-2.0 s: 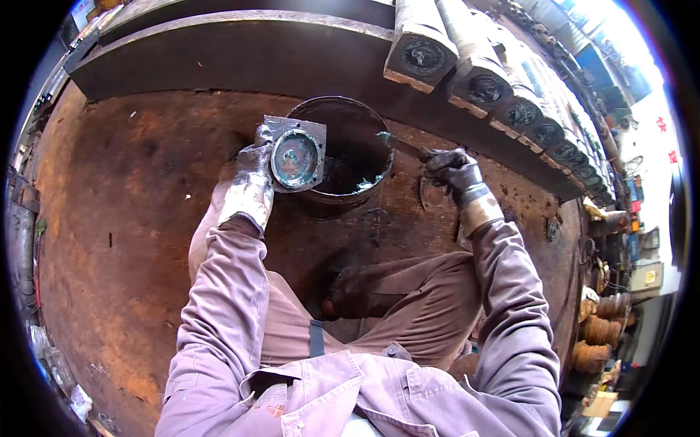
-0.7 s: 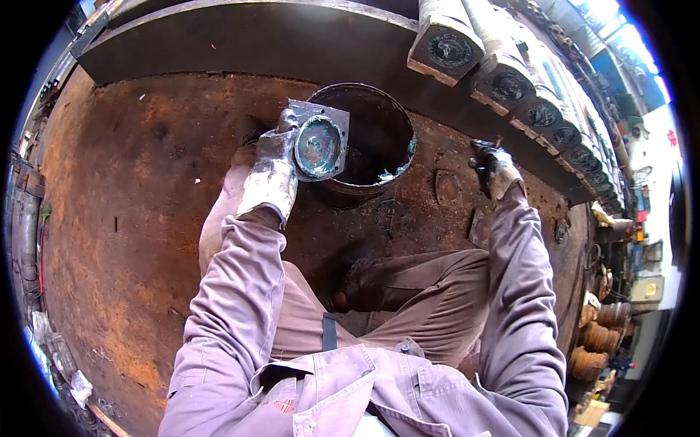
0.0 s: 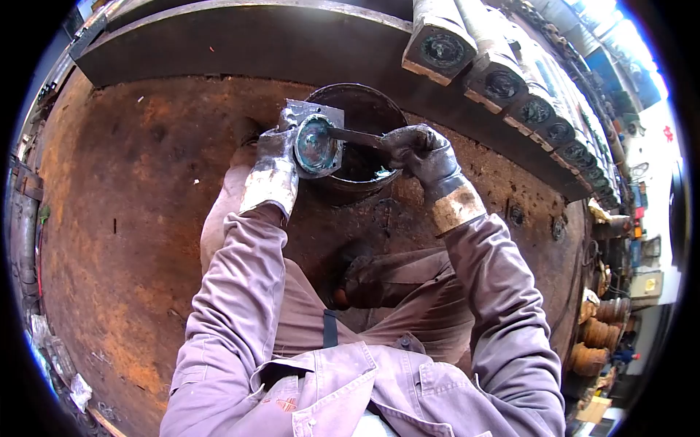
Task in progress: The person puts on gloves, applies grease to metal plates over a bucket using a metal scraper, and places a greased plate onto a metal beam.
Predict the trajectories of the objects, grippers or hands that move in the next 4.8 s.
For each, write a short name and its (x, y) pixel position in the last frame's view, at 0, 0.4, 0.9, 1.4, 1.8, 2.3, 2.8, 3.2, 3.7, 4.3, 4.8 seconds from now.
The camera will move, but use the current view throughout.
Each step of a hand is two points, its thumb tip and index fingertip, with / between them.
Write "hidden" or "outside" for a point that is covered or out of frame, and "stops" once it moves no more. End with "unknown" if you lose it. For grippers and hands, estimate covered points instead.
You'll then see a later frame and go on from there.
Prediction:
flat metal scraper with a bolt: (363, 139) (365, 166) (354, 186) (347, 175) (381, 159) (373, 146) (360, 163) (350, 186) (362, 154) (364, 180) (362, 171)
left hand: (287, 171)/(282, 170) (290, 176)/(285, 172) (291, 185)/(287, 177) (291, 185)/(285, 182) (293, 182)/(286, 177) (290, 179)/(283, 176) stops
right hand: (400, 157)/(393, 141) (399, 180)/(392, 166) (385, 200)/(382, 187) (378, 193)/(372, 181) (413, 181)/(414, 166) (403, 171)/(398, 160) (388, 182)/(374, 171) (385, 200)/(372, 189) (392, 171)/(384, 158) (396, 176)/(391, 164) (389, 172)/(383, 169)

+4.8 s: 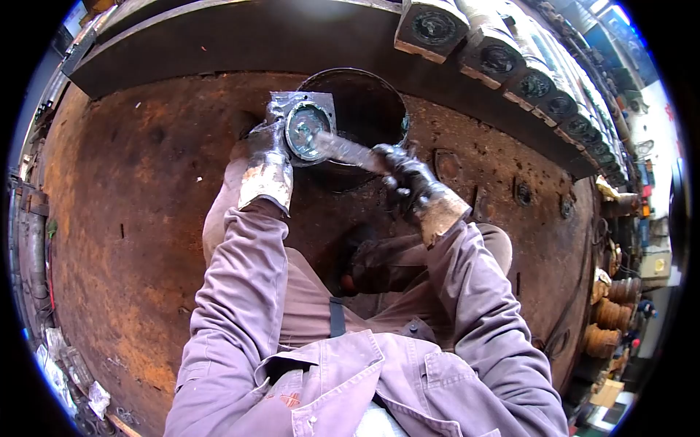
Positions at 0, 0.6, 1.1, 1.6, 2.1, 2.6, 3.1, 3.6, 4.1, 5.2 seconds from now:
square metal plate with round greased recess: (306, 129) (308, 128) (310, 129) (311, 127) (310, 129) (311, 129) (310, 128) (311, 127) (320, 132) (320, 131)
flat metal scraper with a bolt: (357, 154) (416, 155) (469, 131) (422, 112) (377, 129) (362, 116) (362, 132) (344, 119) (359, 114) (355, 114)
left hand: (282, 163)/(277, 162) (286, 162)/(279, 161) (285, 163)/(278, 161) (288, 164)/(283, 159) (289, 167)/(280, 166) (289, 169)/(282, 165) (287, 166)/(280, 159) (288, 168)/(284, 161) (293, 170)/(289, 169) (295, 176)/(289, 171)
right hand: (384, 153)/(378, 151) (435, 185)/(434, 179) (487, 154)/(480, 141) (451, 123)/(446, 112) (410, 132)/(407, 121) (398, 121)/(392, 113) (398, 131)/(392, 122) (377, 117)/(367, 102) (398, 122)/(390, 102) (398, 117)/(390, 103)

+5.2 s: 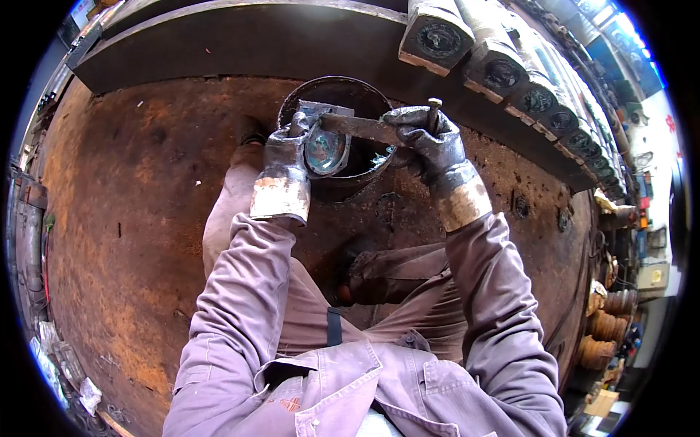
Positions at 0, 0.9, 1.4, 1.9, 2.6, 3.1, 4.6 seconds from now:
square metal plate with round greased recess: (326, 142) (328, 142) (326, 141) (330, 140) (340, 155) (310, 131) (319, 169)
flat metal scraper with a bolt: (363, 128) (372, 132) (377, 145) (376, 143) (358, 139) (327, 115) (327, 140)
left hand: (299, 186)/(294, 181) (299, 186)/(293, 180) (301, 185)/(294, 182) (301, 186)/(294, 180) (303, 185)/(299, 176) (291, 138)/(293, 134) (275, 142)/(290, 133)
right hand: (405, 132)/(399, 118) (407, 133)/(402, 122) (412, 145)/(407, 135) (410, 143)/(404, 137) (394, 126)/(387, 118) (363, 97)/(354, 83) (375, 129)/(366, 112)

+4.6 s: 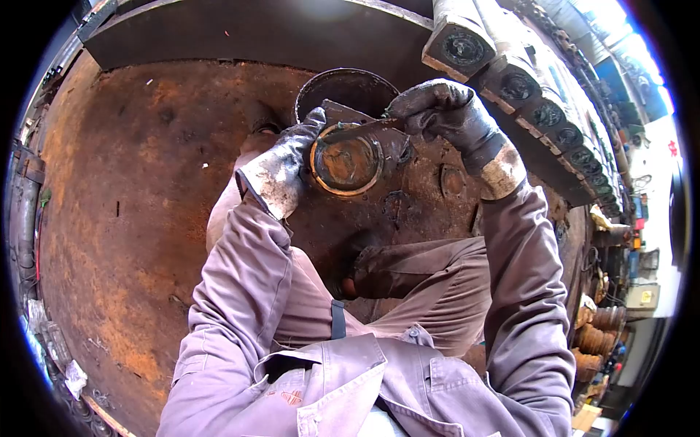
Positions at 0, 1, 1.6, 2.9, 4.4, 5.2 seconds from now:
square metal plate with round greased recess: (349, 156) (353, 162) (350, 161) (321, 135) (298, 109) (438, 18)
flat metal scraper with a bolt: (366, 128) (394, 134) (389, 145) (373, 165) (503, 156) (540, 152)
left hand: (308, 124)/(323, 118) (335, 124)/(347, 129) (315, 152)/(331, 142) (291, 164)/(284, 160) (231, 113)/(264, 100) outside
right hand: (414, 122)/(407, 105) (431, 118)/(415, 106) (424, 122)/(412, 114) (401, 170)/(400, 161) (494, 196)/(500, 193) (534, 196)/(539, 183)

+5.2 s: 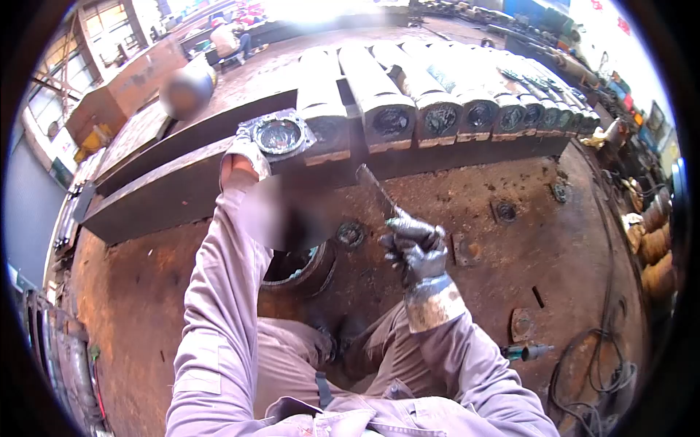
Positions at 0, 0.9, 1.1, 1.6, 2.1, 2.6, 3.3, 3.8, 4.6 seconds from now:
square metal plate with round greased recess: (277, 135) (309, 101) stops
square metal plate with thick green grease ring: (350, 234) (350, 234) (350, 234) (350, 234) (350, 234) (350, 234) (350, 234) (353, 241) (358, 254)
flat metal scraper with a bolt: (381, 197) (387, 208) (382, 207) (373, 211) (373, 216) (365, 198) (261, 177) (231, 181) (239, 189)
left hand: (224, 154)/(235, 139) (302, 113)/(301, 110) (303, 126)/(301, 123) (315, 128)/(310, 124) (318, 134)/(307, 118) (344, 240)/(336, 200) (242, 196)/(247, 196) (225, 191)/(234, 190) (233, 199)/(240, 194)
right hand: (400, 239)/(397, 224) (401, 239)/(399, 226) (401, 238)/(399, 227) (392, 240)/(390, 226) (392, 242)/(392, 229) (384, 226)/(382, 208) (344, 199)/(351, 193) (342, 223)/(351, 221) (364, 247)/(369, 244)

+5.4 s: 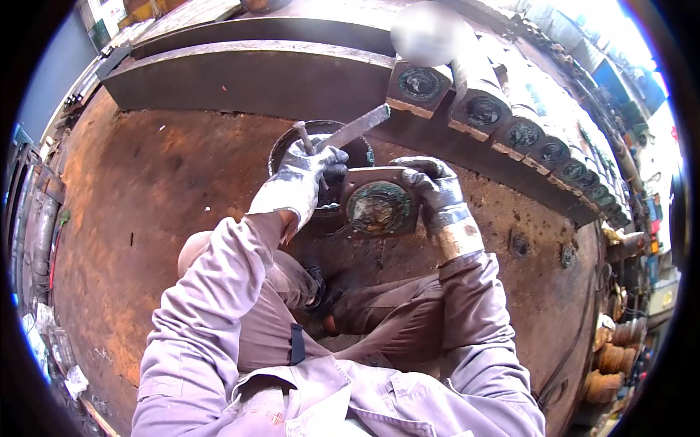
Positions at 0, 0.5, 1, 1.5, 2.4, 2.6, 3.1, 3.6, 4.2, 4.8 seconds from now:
square metal plate with thick green grease ring: (380, 204) (346, 215) (341, 215) (349, 222) (346, 197) (315, 181) (245, 169) (261, 173) stops
flat metal scraper with a bolt: (350, 132) (352, 142) (357, 158) (375, 157) (402, 157) (433, 147) (361, 147) (315, 163) (276, 196) (284, 194)
left hand: (334, 159)/(340, 152) (305, 193)/(313, 174) (320, 195)/(328, 179) (363, 170)/(361, 158) (317, 157)/(341, 170) (287, 170)/(284, 163) (227, 144)/(219, 160) (257, 131)/(255, 154) (265, 134)/(270, 149) (264, 137)/(270, 149)
right hand: (406, 175)/(404, 163) (356, 182)/(356, 172) (354, 178)/(354, 152) (363, 173)/(355, 151) (401, 140)/(402, 143) (421, 129)/(420, 121) (431, 131)/(355, 132) (350, 206)/(329, 165) (306, 237)/(288, 212) (300, 220)/(285, 208)

